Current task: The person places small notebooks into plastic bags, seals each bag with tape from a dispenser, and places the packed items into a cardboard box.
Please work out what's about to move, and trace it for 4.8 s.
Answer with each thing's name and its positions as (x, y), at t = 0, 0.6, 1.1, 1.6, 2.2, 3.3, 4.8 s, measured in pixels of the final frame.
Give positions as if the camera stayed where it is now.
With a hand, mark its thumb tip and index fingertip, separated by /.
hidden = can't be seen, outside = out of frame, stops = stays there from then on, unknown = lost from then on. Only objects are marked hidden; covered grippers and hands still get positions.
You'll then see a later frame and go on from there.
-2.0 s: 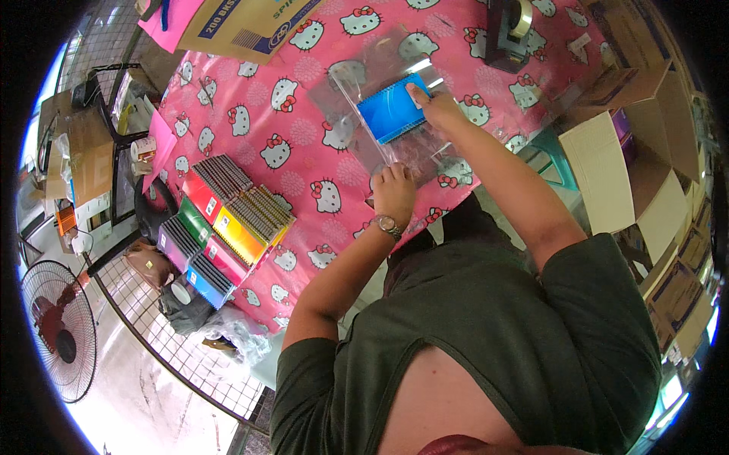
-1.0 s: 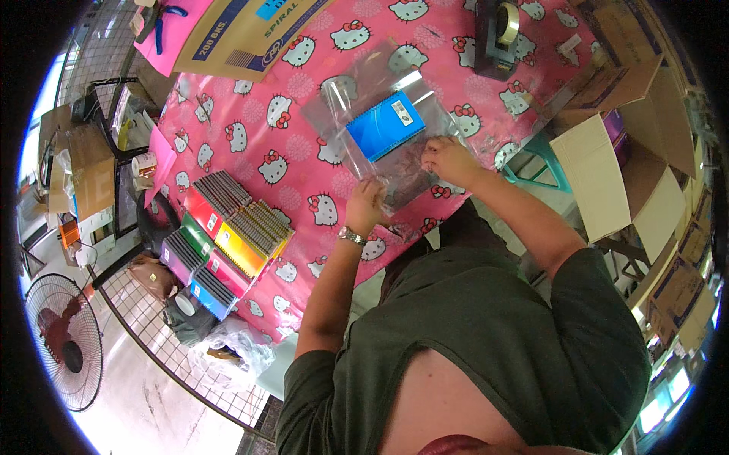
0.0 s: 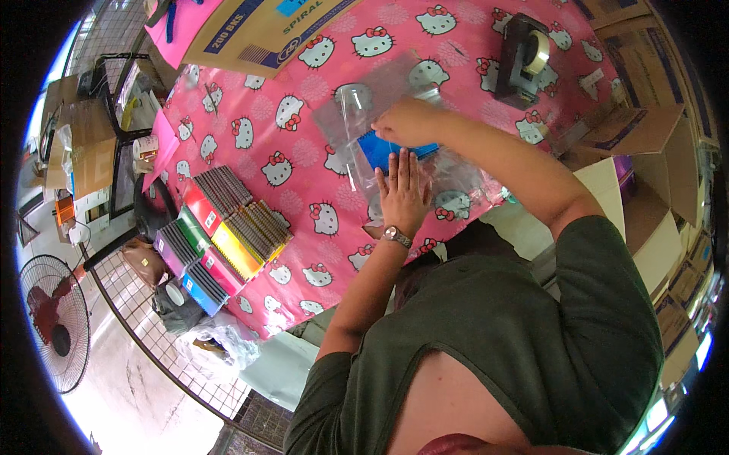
stack of small spiral notebooks with blue cover: (390, 148) (399, 138) (401, 137) (404, 146) (387, 146) (400, 134) (405, 141)
clear plastic wrapper: (396, 146) (396, 133) (396, 132) (399, 138) (389, 142) (401, 130) (410, 136)
left hand: (427, 184)/(410, 155) (399, 170)/(410, 152) (389, 162)/(405, 149) (389, 157)/(382, 130) (323, 159)/(324, 151) (398, 154)/(392, 142) (366, 124)/(367, 135)
right hand: (387, 138)/(383, 129) (386, 92)/(382, 88) (384, 92)/(381, 86) (390, 114)/(382, 99) (404, 143)/(396, 133) (533, 87)/(535, 90) (433, 155)/(409, 166)

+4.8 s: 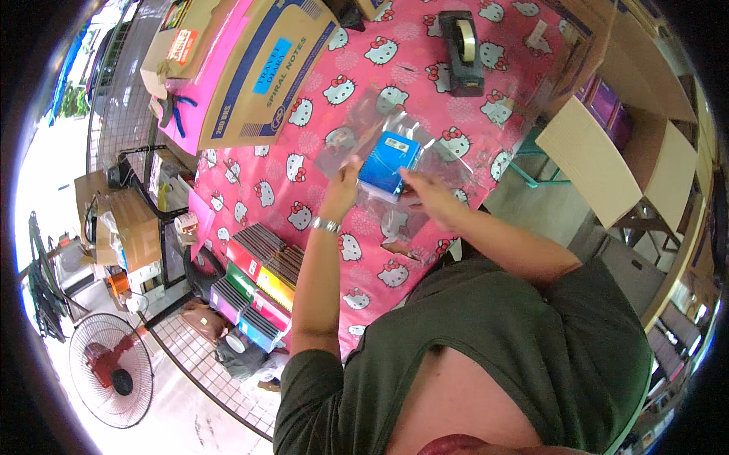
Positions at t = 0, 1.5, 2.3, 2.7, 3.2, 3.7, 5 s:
stack of small spiral notebooks with blue cover: (387, 163) (383, 166) (397, 172) (396, 170) (387, 195) (386, 200) (388, 191)
clear plastic wrapper: (390, 157) (385, 163) (400, 168) (398, 167) (387, 192) (386, 195) (388, 188)
left hand: (350, 159)/(360, 167) (382, 182)/(376, 177) (385, 176)/(381, 160) (375, 171)/(368, 158) (389, 212)/(371, 188) (350, 205)/(347, 182) (375, 202)/(370, 198)
right hand: (407, 165)/(399, 182) (399, 170)/(401, 163) (412, 132)/(411, 131) (395, 163)/(391, 138) (423, 198)/(397, 162) (408, 175)/(393, 162) (441, 107)/(445, 106)

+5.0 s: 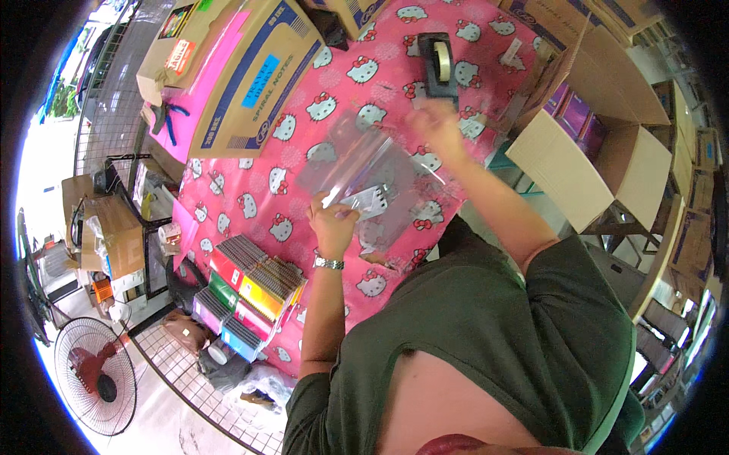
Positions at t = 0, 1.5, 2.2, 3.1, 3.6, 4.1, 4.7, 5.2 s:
stack of small spiral notebooks with blue cover: (366, 202) (378, 188) (576, 121) hidden hidden hidden hidden hidden
clear plastic wrapper: (366, 200) (378, 188) (576, 121) hidden hidden hidden hidden hidden
stack of assorted-color spiral notebooks: hidden hidden hidden (219, 302) (214, 301) (225, 326) (307, 321) (308, 343)
left hand: (354, 213)/(349, 209) (359, 200)/(364, 190) (339, 206)/(340, 193) (221, 311)/(213, 312) (216, 308)/(208, 304) (225, 338)/(221, 329) (310, 339)/(305, 323) (304, 355)/(304, 345)
right hand: (416, 123)/(420, 122) (401, 205)/(390, 172) (568, 91)/(563, 93) (223, 273)/(212, 266) (217, 305)/(216, 289) (217, 280)/(213, 253) (262, 301)/(254, 285) (260, 310)/(256, 293)

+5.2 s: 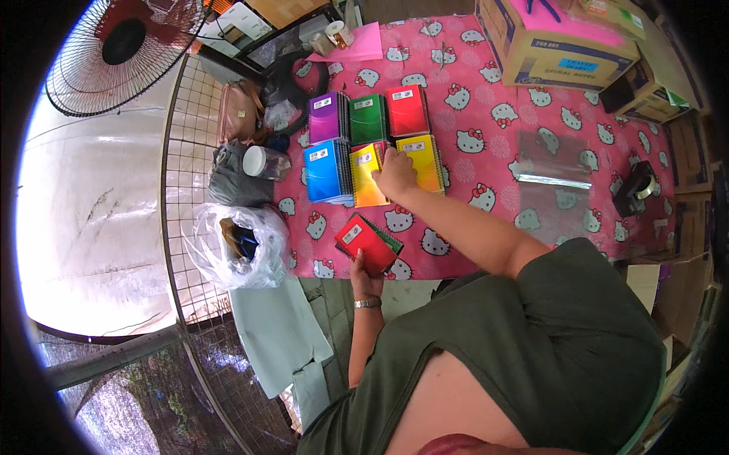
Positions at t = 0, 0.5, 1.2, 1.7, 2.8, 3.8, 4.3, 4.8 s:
stack of assorted-color spiral notebooks: (368, 245) (362, 247) (459, 241) (556, 202) (560, 185) stops
clear plastic wrapper: (555, 191) (555, 191) (555, 191) (555, 191) (541, 200) (545, 199) (558, 183) (554, 182)
left hand: (358, 250)/(364, 242) (343, 261)/(357, 243) (444, 245)/(449, 236) (542, 219)/(540, 184) (521, 239)/(526, 227) (520, 234)/(521, 231) (524, 197)/(519, 182) (552, 223)/(557, 196)
right hand: (375, 173)/(390, 157) (347, 212)/(358, 186) (465, 247)/(472, 212) (551, 223)/(561, 190) (568, 179)/(566, 195) (551, 241)/(553, 233) (576, 196)/(576, 185) (558, 152)/(560, 143)

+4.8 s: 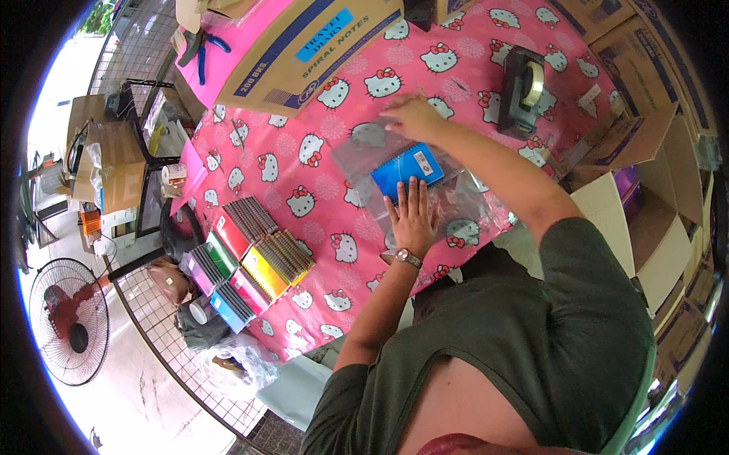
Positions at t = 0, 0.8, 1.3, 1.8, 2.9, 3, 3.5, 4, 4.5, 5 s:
left hand: (436, 211)/(420, 182) (421, 201)/(417, 180) (414, 204)/(416, 182) (385, 175)/(387, 154) (375, 193)/(370, 176) (396, 188)/(388, 167) (396, 176)/(391, 166) (401, 179)/(395, 176) (414, 198)/(399, 177) (418, 198)/(408, 182)
right hand: (394, 132)/(391, 118) (389, 131)/(383, 128) (386, 133)/(379, 128) (412, 183)/(409, 175) (404, 186)/(399, 179) (405, 184)/(402, 177) (427, 216)/(420, 192) (496, 129)/(506, 121) (502, 157)/(504, 159) (418, 181)/(417, 168)

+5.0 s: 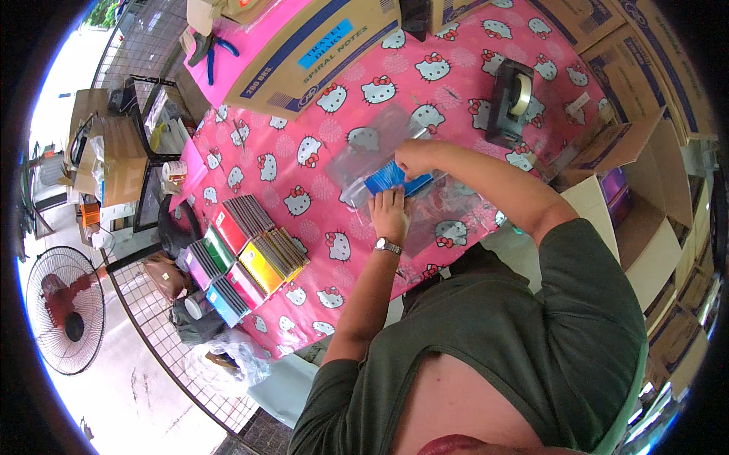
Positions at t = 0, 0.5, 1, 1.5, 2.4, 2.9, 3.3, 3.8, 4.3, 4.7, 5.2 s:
strip of clear tape: hidden hidden hidden hidden hidden hidden (475, 104) (491, 164) (419, 153) (411, 161) (401, 172)
left hand: (409, 200)/(400, 184) (414, 207)/(401, 185) (368, 194)/(370, 174) (382, 186)/(385, 170) (384, 192)/(380, 184) (384, 182)/(379, 172) (381, 177)/(382, 169) (381, 180)/(380, 175) (380, 181)/(380, 175) (386, 181)/(386, 175) (388, 180)/(387, 177)
right hand: (410, 184)/(409, 172) (399, 166)/(397, 146) (416, 177)/(401, 166) (412, 180)/(399, 166) (406, 179)/(409, 177) (516, 132)/(513, 133) (444, 102)/(449, 109) (483, 180)/(484, 184) (429, 154)/(432, 158) (378, 203)/(386, 198) (393, 179)/(392, 165)

